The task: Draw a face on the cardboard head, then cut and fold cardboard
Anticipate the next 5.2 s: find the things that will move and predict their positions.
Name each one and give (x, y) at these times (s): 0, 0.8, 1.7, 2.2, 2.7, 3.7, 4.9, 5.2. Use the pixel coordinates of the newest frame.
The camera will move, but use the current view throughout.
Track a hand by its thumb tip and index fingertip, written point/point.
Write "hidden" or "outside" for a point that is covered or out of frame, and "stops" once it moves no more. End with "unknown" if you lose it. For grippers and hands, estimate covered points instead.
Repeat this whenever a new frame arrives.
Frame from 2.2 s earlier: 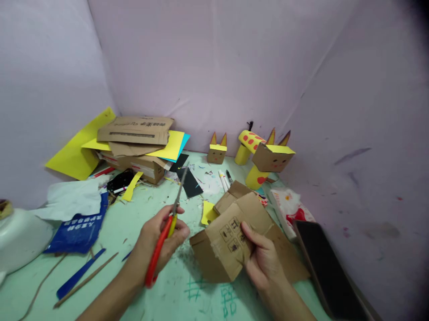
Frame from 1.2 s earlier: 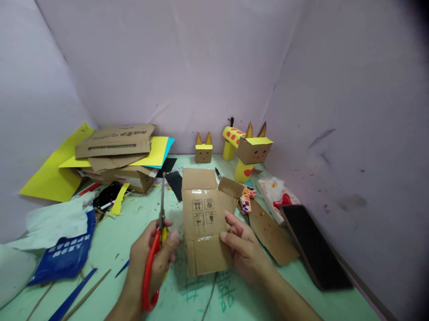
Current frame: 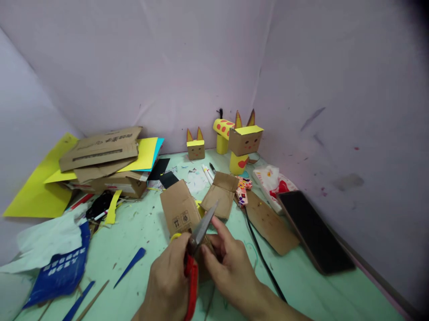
red and yellow scissors: (192, 250) (147, 228) (161, 241) (155, 243) (154, 237) hidden (75, 222) (143, 198)
printed cardboard panel with flaps: (184, 218) (181, 246) (190, 249) (190, 253) (194, 252) (187, 250) (187, 258) (187, 258)
blue plastic packet: (61, 270) (61, 270) (61, 270) (61, 270) (61, 270) (61, 270) (69, 284) (128, 274)
tapered blue strip: (79, 301) (79, 301) (79, 301) (79, 301) (79, 301) hidden outside hidden
thin pointed cardboard strip: (93, 300) (93, 300) (93, 300) (93, 300) (93, 300) hidden outside hidden
left hand: (189, 249)/(194, 243) (145, 229)/(136, 215) (178, 249)/(171, 233) (177, 243)/(167, 233) (176, 239)/(165, 231) unknown
right hand: (201, 247)/(200, 214) (203, 253)/(199, 217) (201, 245)/(197, 238) (200, 250)/(197, 255) outside (199, 256)/(190, 256) outside/(60, 307) outside

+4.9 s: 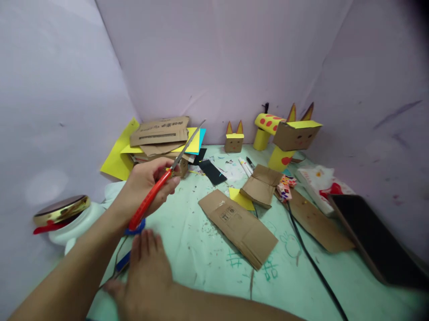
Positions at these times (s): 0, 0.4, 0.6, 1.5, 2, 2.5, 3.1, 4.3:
red and yellow scissors: (169, 173) (208, 168) (218, 166) (188, 236) (192, 228) (127, 177) (187, 194) (184, 204)
printed cardboard panel with flaps: (237, 227) (237, 227) (231, 216) (238, 226) (239, 226) (238, 227) (239, 220) (239, 237)
blue plastic packet: (136, 227) (176, 232) (170, 226) (170, 226) (174, 208) hidden hidden hidden
plain cardboard offcut: hidden hidden hidden hidden hidden (158, 181) (152, 189) (152, 189)
left hand: (184, 180)/(180, 176) (219, 172)/(217, 168) (226, 167)/(224, 162) (191, 243)/(189, 227) (179, 228)/(189, 220) (139, 178)/(131, 179) (207, 193)/(194, 191) (208, 202)/(192, 198)
right hand: (101, 289)/(134, 239) (167, 294)/(157, 272) (235, 237)/(234, 211) (243, 239)/(247, 208) (243, 238)/(245, 209) (245, 236)/(247, 208) (249, 229)/(247, 207) (241, 211)/(237, 218)

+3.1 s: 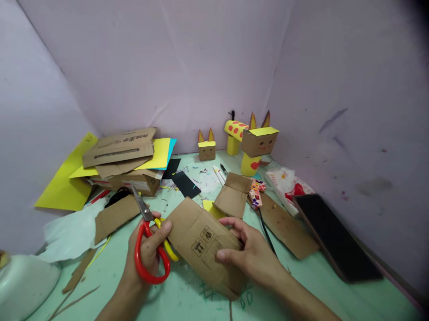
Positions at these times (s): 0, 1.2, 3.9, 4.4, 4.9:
red and yellow scissors: (148, 224) (139, 241) hidden hidden hidden
printed cardboard panel with flaps: (205, 248) (201, 277) hidden hidden hidden
left hand: (171, 220)/(160, 216) (169, 234)/(152, 229) unknown
right hand: (218, 256)/(217, 226) (206, 237)/(203, 245) (188, 308)/(197, 306) outside (175, 262)/(173, 260)

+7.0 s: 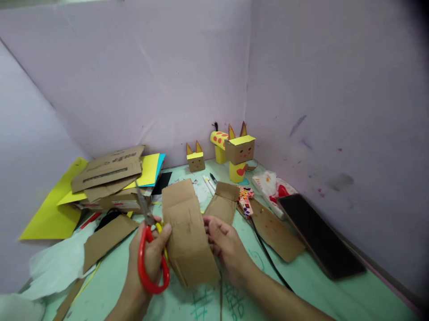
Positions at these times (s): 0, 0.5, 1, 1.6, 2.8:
red and yellow scissors: (149, 227) (176, 155) (167, 148) (140, 158) (120, 173)
printed cardboard panel with flaps: (188, 234) (205, 148) (195, 141) (174, 152) (159, 166)
left hand: (172, 221)/(160, 220) (190, 149)/(184, 149) (181, 141)/(175, 142) (159, 155)/(147, 153) (144, 169)/(131, 169)

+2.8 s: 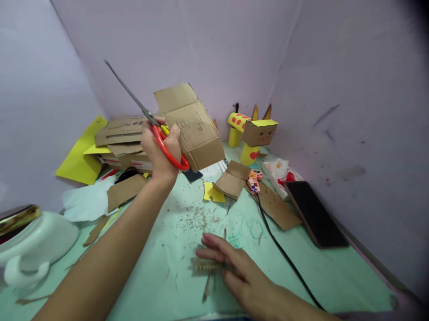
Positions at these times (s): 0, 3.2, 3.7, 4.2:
red and yellow scissors: (156, 126) (158, 144) (136, 148) (157, 154)
printed cardboard panel with flaps: (190, 127) (192, 152) (171, 154) (191, 162)
yellow paper scrap: (213, 192) (213, 192) (184, 193) (138, 257)
left hand: (176, 127)/(166, 123) (176, 147)/(169, 143) (156, 148)/(146, 145) (178, 154)/(170, 154)
right hand: (225, 277)/(205, 235) (185, 228)/(184, 217) (172, 239)/(174, 215) (204, 225)/(209, 234)

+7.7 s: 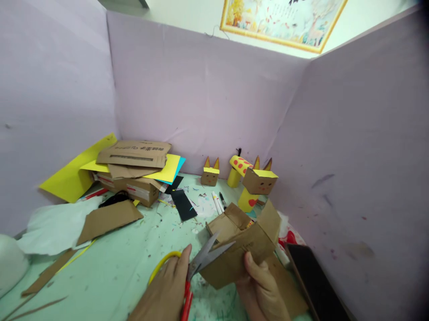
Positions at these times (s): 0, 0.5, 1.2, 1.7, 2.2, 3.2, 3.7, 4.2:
red and yellow scissors: (188, 274) (187, 278) (192, 271) (192, 274) (193, 276) (198, 267) (200, 266) (202, 265)
left hand: (180, 289)/(189, 248) (167, 290)/(188, 252) (173, 291)/(192, 245) (165, 290)/(196, 248) (179, 296)/(192, 242) (185, 290)/(197, 243) (174, 280)/(197, 249) (179, 293)/(199, 255)
right hand: (247, 250)/(243, 226) (245, 254)/(246, 230) (244, 258)/(245, 231) (242, 255)/(242, 230) (246, 255)/(247, 229) (242, 259)/(240, 231) stops

